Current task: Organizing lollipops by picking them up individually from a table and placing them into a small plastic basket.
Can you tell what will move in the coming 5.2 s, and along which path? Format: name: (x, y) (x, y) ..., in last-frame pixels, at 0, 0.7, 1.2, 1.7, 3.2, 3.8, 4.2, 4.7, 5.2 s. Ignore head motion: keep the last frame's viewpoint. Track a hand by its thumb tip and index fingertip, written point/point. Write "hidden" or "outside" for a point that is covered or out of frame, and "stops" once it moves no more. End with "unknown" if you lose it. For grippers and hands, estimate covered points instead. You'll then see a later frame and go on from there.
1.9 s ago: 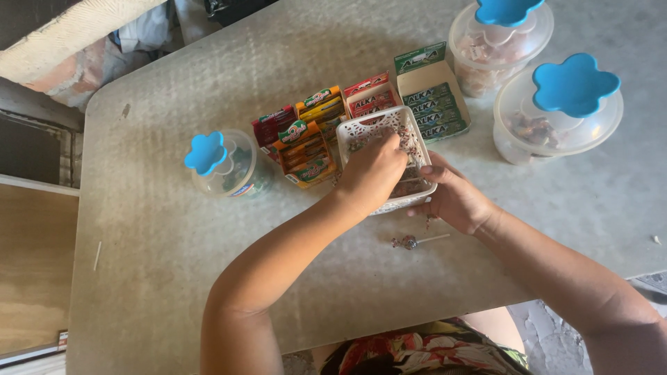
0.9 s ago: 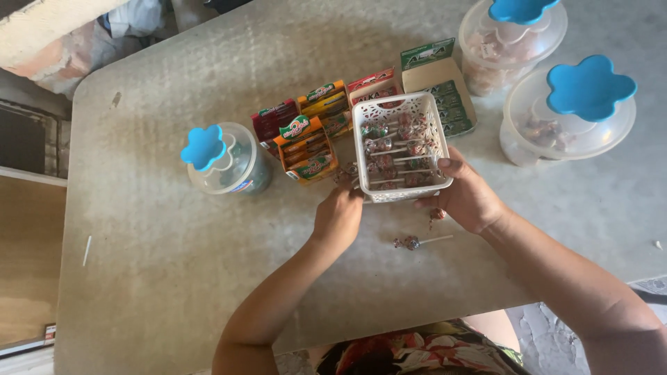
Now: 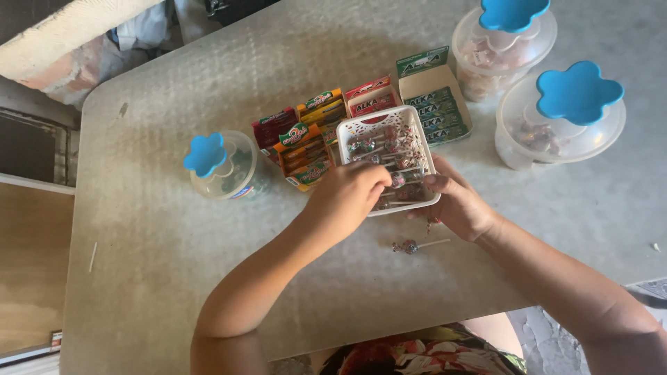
small white plastic basket: (389, 159) (388, 161) (396, 153) (404, 144) (391, 157) (394, 155) (410, 140) (408, 141) (400, 145)
green and purple wrapped lollipop: (397, 179) (408, 175) (417, 172) (417, 172) (417, 172) hidden hidden hidden hidden
green wrapped lollipop: hidden hidden hidden (352, 179) (378, 168) (381, 170) (383, 171) (383, 171) hidden
purple wrapped lollipop: hidden hidden hidden hidden hidden hidden (350, 199) (357, 216) (403, 183)
left hand: (379, 183)/(385, 184) (388, 177)/(394, 179) (347, 184)/(345, 178) (368, 196)/(360, 181) (370, 188)/(382, 181) (373, 180)/(374, 174) (351, 208)/(350, 200) (353, 224)/(360, 209) (381, 195)/(386, 196)
right hand: (423, 180)/(409, 152) (425, 185)/(411, 157) (435, 178)/(417, 159) (442, 167)/(431, 150) (427, 183)/(419, 153) (432, 176)/(418, 155) (449, 162)/(435, 142) (447, 164)/(436, 142) (437, 169)/(425, 146)

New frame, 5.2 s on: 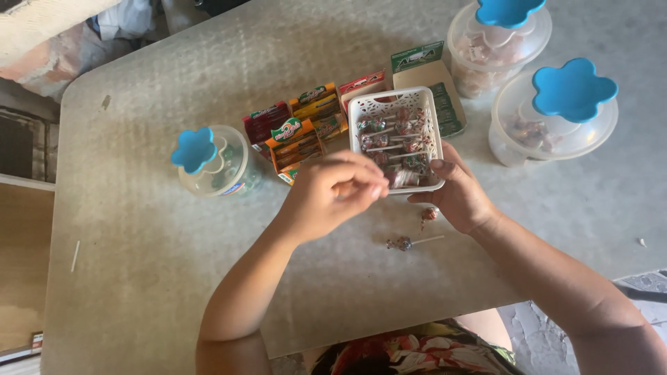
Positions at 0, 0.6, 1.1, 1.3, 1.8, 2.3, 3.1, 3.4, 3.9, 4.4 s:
small white plastic basket: (396, 141) (395, 144) (406, 136) (405, 136) (400, 140) (395, 146) (394, 150) (386, 157) (343, 216) (346, 216)
dark red wrapped lollipop: (342, 177) (342, 177) (342, 177) (341, 178) (347, 190) (409, 184) hidden hidden hidden hidden
left hand: (380, 192)/(384, 193) (384, 169)/(396, 178) (350, 193)/(355, 189) (353, 183)/(356, 185) (340, 193)/(352, 189) (398, 186)/(403, 194) (391, 178)/(397, 179) (331, 190)/(310, 161) (309, 239)/(306, 195) (321, 234)/(311, 194)
right hand: (434, 165)/(422, 141) (434, 167)/(419, 144) (445, 159)/(429, 139) (444, 158)/(429, 138) (439, 163)/(426, 140) (429, 170)/(422, 138) (435, 174)/(417, 158) (428, 175)/(408, 152) (409, 227)/(397, 178) (431, 211)/(416, 196)

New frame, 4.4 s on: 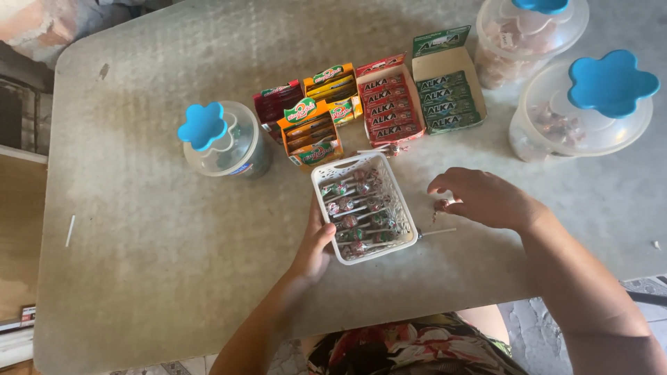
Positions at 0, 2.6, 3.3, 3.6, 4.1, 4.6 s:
dark wrapped lollipop: hidden hidden hidden (389, 147) (399, 150) (435, 143)
right hand: (446, 206)/(431, 190) (369, 181)/(364, 180) (363, 157)/(364, 165) (408, 137)/(402, 130) (401, 156)/(400, 146) (429, 154)/(423, 137)

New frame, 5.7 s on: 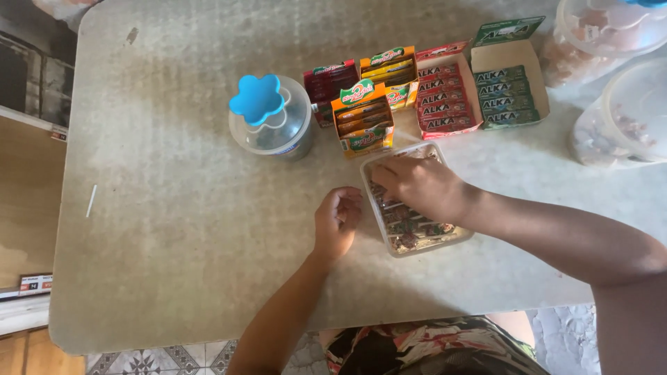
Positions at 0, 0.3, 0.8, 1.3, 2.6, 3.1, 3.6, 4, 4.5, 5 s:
reddish wrapped lollipop: hidden hidden hidden (442, 150) (381, 187) stops
dark purple wrapped lollipop: hidden hidden hidden hidden hidden (440, 152) (494, 133) (394, 205) stops
right hand: (382, 197)/(378, 175) (386, 193)/(380, 180) (433, 142)/(428, 132) (438, 156)/(434, 150) (434, 138)/(429, 128) (430, 156)/(436, 148) (482, 143)/(482, 130) (406, 202)/(391, 203) (409, 183)/(396, 163) (416, 156)/(408, 148)

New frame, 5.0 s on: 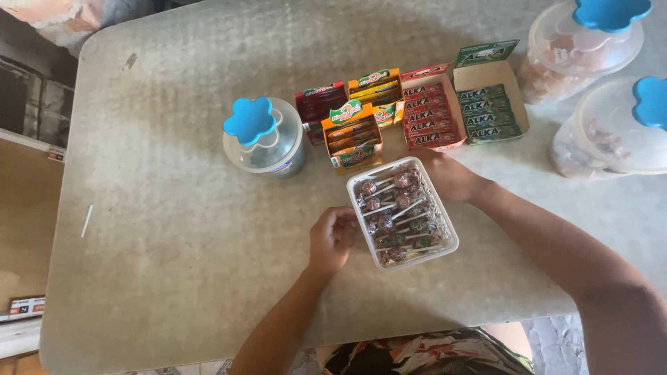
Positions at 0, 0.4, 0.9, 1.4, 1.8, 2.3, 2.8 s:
small white plastic basket: (402, 213) (403, 213) (385, 248) (357, 262) (313, 236) (295, 230) (280, 236)
left hand: (351, 223)/(353, 215) (353, 218)/(348, 194) (350, 293)/(331, 209) (342, 318)/(296, 227) (316, 305)/(262, 211) (296, 292)/(242, 225) (290, 279)/(265, 232)
right hand: (406, 173)/(399, 166) (419, 188)/(412, 174) (412, 263)/(405, 199) (399, 293)/(380, 251) (357, 280)/(338, 223) (342, 276)/(331, 229) (324, 309)/(314, 241)

